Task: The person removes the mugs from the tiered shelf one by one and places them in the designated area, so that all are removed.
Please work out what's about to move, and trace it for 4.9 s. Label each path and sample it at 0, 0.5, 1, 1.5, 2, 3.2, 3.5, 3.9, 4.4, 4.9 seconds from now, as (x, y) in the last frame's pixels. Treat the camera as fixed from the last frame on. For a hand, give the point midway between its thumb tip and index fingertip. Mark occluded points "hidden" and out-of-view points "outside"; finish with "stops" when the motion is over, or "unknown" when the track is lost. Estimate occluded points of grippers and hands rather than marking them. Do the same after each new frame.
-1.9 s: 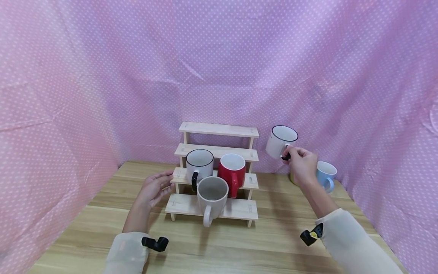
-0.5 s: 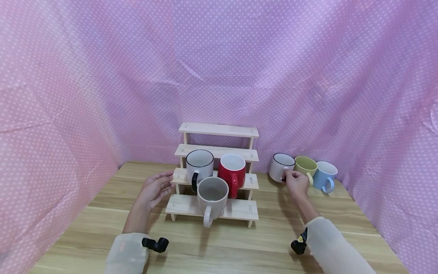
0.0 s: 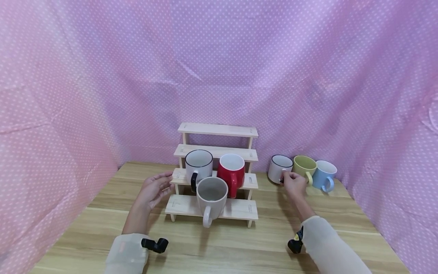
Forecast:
right hand: (283, 175) (282, 178) (282, 177) (285, 177) (281, 170) (237, 188) (231, 190) (231, 189) (240, 185) (254, 179)

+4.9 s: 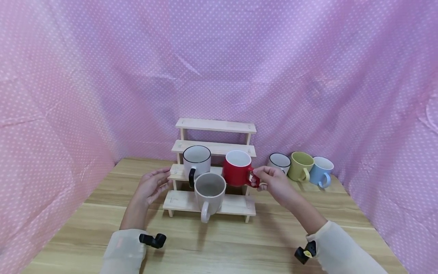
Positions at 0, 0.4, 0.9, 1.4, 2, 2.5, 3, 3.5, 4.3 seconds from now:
red mug: (237, 167) (238, 167) (243, 164) (261, 157) (296, 158) (323, 171) (332, 185) (337, 196) (336, 198)
right hand: (251, 175) (252, 176) (258, 174) (278, 168) (314, 172) (339, 187) (347, 199) (351, 211) (352, 212)

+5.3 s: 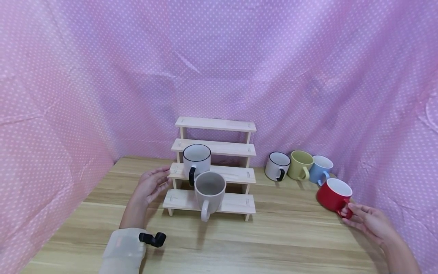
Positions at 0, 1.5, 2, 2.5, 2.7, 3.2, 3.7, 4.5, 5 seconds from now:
right hand: (348, 210) (289, 164) (253, 167) (224, 171) (216, 172) (194, 179) (189, 181) (189, 175) (188, 173)

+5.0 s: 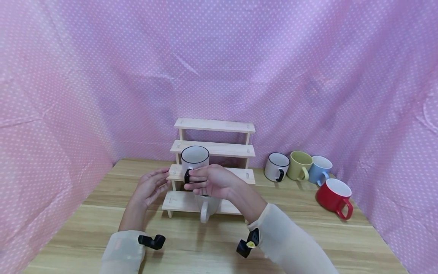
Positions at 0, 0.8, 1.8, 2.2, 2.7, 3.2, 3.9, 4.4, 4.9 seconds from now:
large white mug with black rim and handle: (195, 162) (195, 161) (188, 152) (191, 142) (210, 134) (236, 130) (274, 134) (297, 145) (312, 158)
right hand: (187, 175) (184, 173) (185, 170) (192, 160) (214, 150) (241, 147) (279, 150) (302, 160) (319, 172)

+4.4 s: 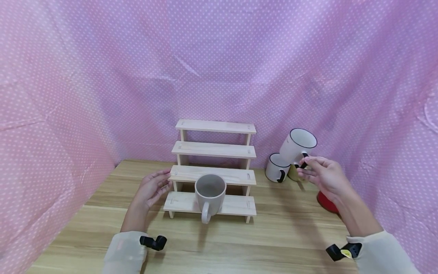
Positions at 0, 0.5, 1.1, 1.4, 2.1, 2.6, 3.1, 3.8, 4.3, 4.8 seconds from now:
large white mug with black rim and handle: (298, 146) (313, 158) (320, 174) (320, 183) (314, 190) stops
right hand: (303, 161) (320, 173) (330, 189) (330, 198) (322, 204) (321, 208) (321, 208) (322, 208) (329, 201) (310, 179)

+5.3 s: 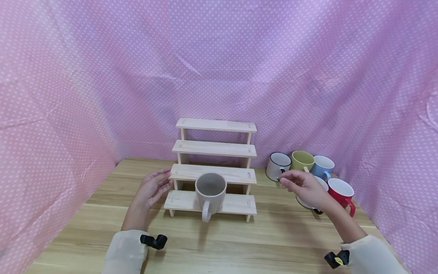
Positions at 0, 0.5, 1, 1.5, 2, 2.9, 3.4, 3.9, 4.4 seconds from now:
right hand: (280, 183) (255, 193) (233, 206) (214, 223) (207, 223) (211, 215) (224, 206) (233, 198) (234, 197)

